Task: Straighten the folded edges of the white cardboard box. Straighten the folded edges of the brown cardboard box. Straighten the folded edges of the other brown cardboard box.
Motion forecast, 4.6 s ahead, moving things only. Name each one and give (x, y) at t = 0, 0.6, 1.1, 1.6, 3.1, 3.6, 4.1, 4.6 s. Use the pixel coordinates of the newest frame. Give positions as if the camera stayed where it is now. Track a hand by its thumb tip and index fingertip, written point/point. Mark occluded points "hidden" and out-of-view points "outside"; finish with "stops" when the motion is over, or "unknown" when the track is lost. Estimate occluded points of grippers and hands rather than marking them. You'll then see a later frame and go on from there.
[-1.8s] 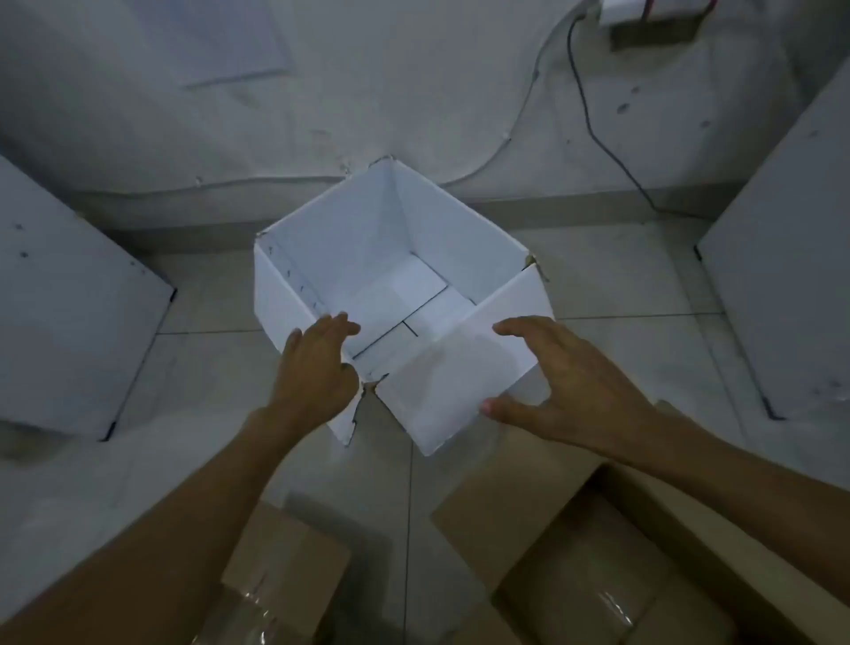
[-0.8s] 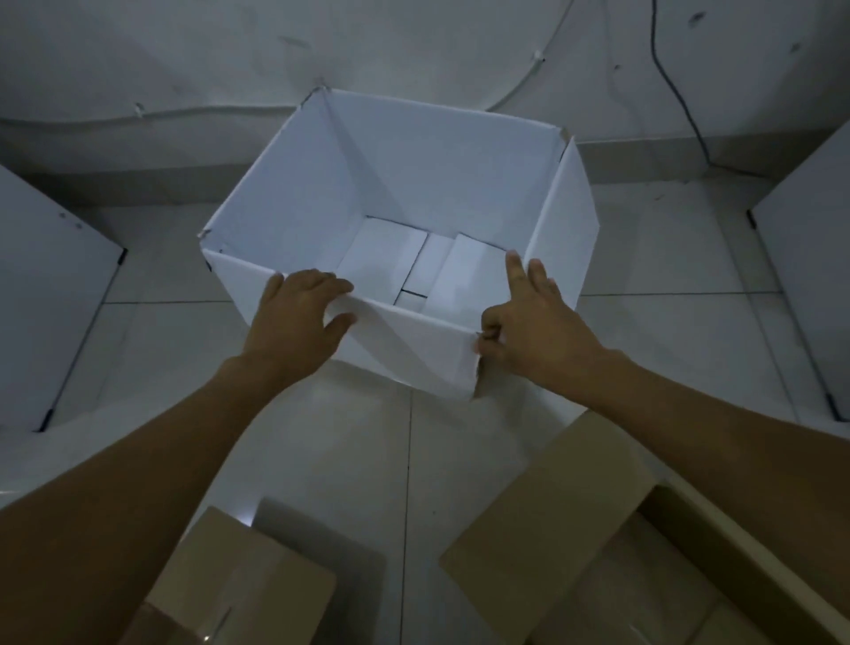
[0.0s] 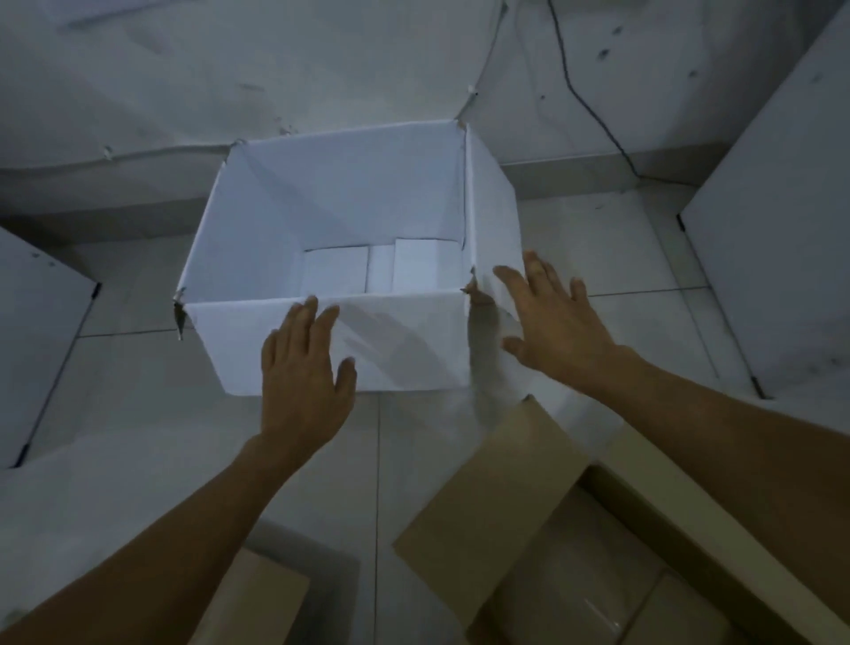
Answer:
larger brown cardboard box: (604, 559) (624, 604) (596, 551) (583, 504) (561, 508) (576, 496) stops
small taped brown cardboard box: (252, 605) (252, 605) (252, 605) (252, 605) (252, 605) (252, 605) outside (231, 559)
left hand: (350, 362)/(330, 315) outside/(559, 618) outside outside outside outside outside outside
right hand: (502, 339)/(499, 261) outside/(826, 562) outside outside outside outside outside outside

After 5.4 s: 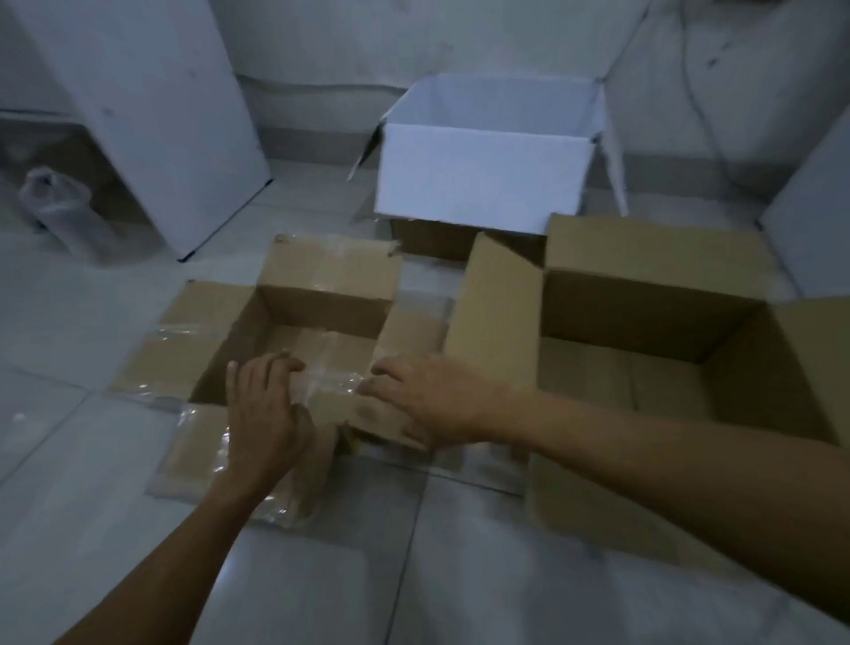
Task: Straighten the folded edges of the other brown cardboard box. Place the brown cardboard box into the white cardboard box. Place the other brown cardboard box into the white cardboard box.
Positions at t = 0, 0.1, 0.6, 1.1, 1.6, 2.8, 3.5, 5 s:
larger brown cardboard box: (657, 379) (657, 379) (625, 389) (604, 382) (684, 309) (508, 61) (497, 130) (492, 129)
left hand: (296, 412)/(301, 372) (359, 381)/(356, 349) (647, 306)/(613, 310) (594, 301)/(582, 320) (723, 31)/(740, 73) outside (418, 49)/(409, 60) (304, 327)/(287, 315)
right hand: (394, 418)/(356, 374) (467, 400)/(429, 355) (731, 397)/(709, 332) outside outside outside (604, 71)/(611, 82) (468, 299)/(486, 296)

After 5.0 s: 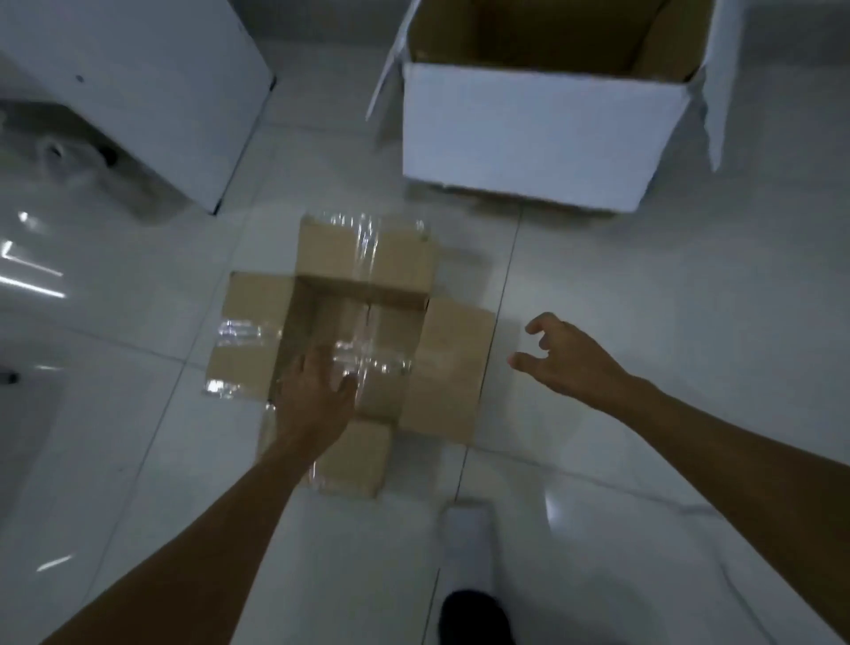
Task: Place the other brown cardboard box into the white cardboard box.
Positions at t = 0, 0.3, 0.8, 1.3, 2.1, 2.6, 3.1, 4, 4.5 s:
white cardboard box: (545, 113) (545, 113) (545, 113) (545, 113) (545, 113) (545, 113) (545, 113) (530, 98) (671, 136)
larger brown cardboard box: (558, 37) (558, 37) (558, 37) (558, 37) (558, 37) (558, 37) (558, 37) outside outside
small taped brown cardboard box: (352, 348) (352, 348) (360, 349) (455, 125) outside (534, 67) (533, 87) (536, 86) (639, 110)
left hand: (351, 379)/(334, 360) (293, 407)/(242, 413) (257, 358)/(254, 361) outside/(237, 38) outside outside (530, 50)/(494, 45) (437, 43)/(422, 45) (550, 67)/(538, 71)
right hand: (506, 357)/(526, 331) (457, 396)/(502, 373) (459, 348)/(456, 339) (735, 0)/outside outside (612, 15)/outside (598, 36)/(596, 17) (666, 71)/(684, 61) (841, 112)/(830, 117)

